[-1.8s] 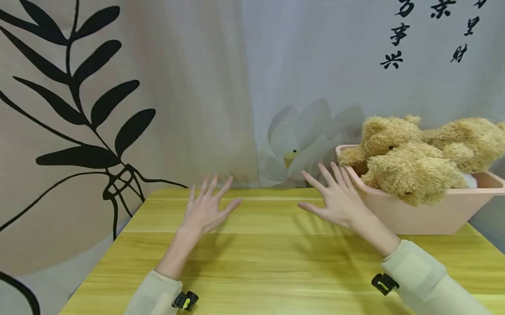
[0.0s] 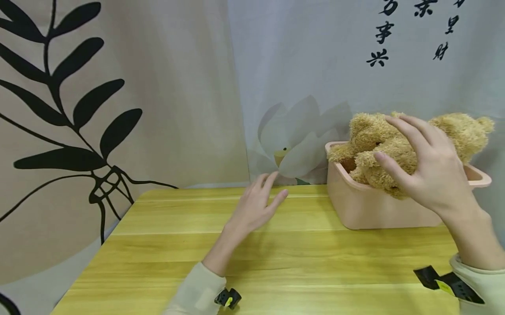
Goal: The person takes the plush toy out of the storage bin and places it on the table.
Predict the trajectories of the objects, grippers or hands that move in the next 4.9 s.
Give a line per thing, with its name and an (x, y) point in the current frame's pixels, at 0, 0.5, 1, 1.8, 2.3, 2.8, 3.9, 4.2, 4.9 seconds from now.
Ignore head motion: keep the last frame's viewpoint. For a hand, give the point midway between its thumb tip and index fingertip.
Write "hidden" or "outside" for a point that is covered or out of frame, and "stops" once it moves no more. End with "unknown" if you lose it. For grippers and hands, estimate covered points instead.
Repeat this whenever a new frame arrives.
pink plastic storage bin: (401, 196) (401, 196) (401, 196) (402, 195) (412, 195) (389, 198) (356, 198) (355, 198) (352, 195)
tan teddy bear: (388, 168) (388, 168) (388, 168) (388, 168) (428, 166) (426, 168) (379, 171) (378, 164) (348, 145)
tan teddy bear: (368, 137) (368, 137) (368, 137) (368, 137) (386, 131) (356, 134) (321, 137) (318, 131) hidden
tan teddy bear: (459, 136) (459, 136) (459, 136) (459, 136) (480, 138) (449, 140) (405, 141) (406, 140) (391, 143)
left hand: (278, 181) (290, 181) (303, 180) (325, 173) (373, 164) (379, 168) (344, 168) (344, 163) (327, 140)
right hand: (376, 137) (424, 139) (451, 154) (439, 184) (435, 187) (406, 189) (378, 190) stops

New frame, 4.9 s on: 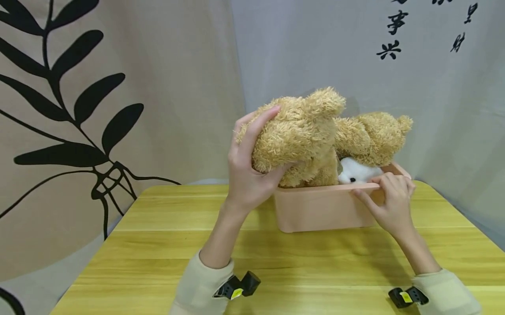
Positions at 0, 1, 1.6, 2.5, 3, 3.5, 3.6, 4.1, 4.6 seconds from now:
tan teddy bear: (300, 140) (231, 120) (216, 136) (222, 173) (229, 178) (226, 179) (226, 178) stops
left hand: (284, 134) (199, 106) (197, 113) (214, 142) (223, 159) (226, 155) (225, 153) (215, 147) (209, 145)

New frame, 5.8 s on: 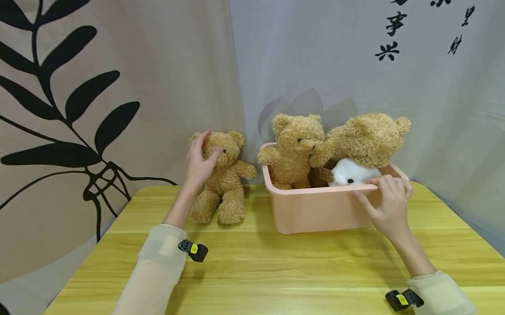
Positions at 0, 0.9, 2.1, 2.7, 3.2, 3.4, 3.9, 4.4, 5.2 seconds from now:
tan teddy bear: (294, 151) (294, 151) (294, 151) (299, 156) (299, 156) (297, 152) (291, 134) (281, 121) (251, 105)
left hand: (212, 139) (256, 135) (293, 127) (298, 142) (300, 139) (296, 136) (286, 116) (279, 101) (251, 78)

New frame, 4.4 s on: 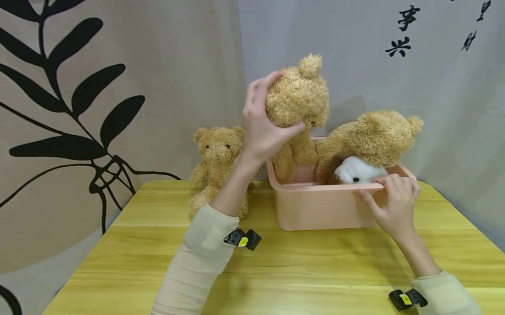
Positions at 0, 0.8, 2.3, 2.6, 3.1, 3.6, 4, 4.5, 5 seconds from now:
tan teddy bear: (296, 118) (268, 102) (157, 127) (154, 147) (156, 175) (161, 181) (163, 179) stops
left hand: (291, 97) (265, 72) (146, 93) (144, 110) (148, 137) (158, 153) (157, 161) (156, 184) (156, 184)

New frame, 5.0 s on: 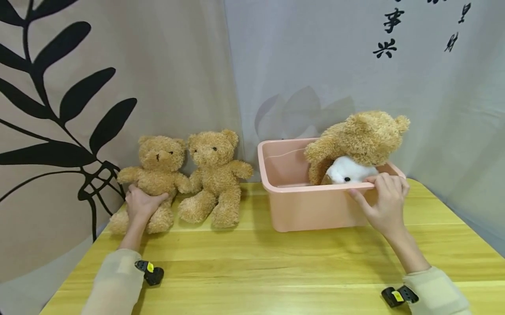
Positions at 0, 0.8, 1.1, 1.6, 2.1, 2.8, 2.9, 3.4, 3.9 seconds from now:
left hand: (148, 189) (154, 193) (149, 183) (150, 165) (174, 155) (223, 150) (231, 150) (267, 148) (299, 147)

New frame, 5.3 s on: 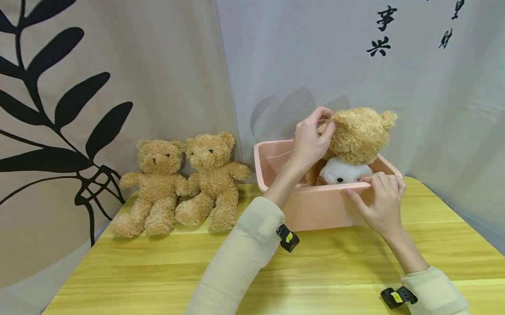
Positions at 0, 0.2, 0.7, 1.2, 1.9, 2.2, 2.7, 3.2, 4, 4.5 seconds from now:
tan teddy bear: (351, 141) (343, 137) (305, 143) (303, 156) (301, 162) (299, 151) (292, 127) (260, 104) (199, 104) (178, 123)
left hand: (329, 120) (319, 111) (284, 121) (297, 130) (294, 156) (290, 143) (278, 116) (238, 97) (163, 95) (137, 112)

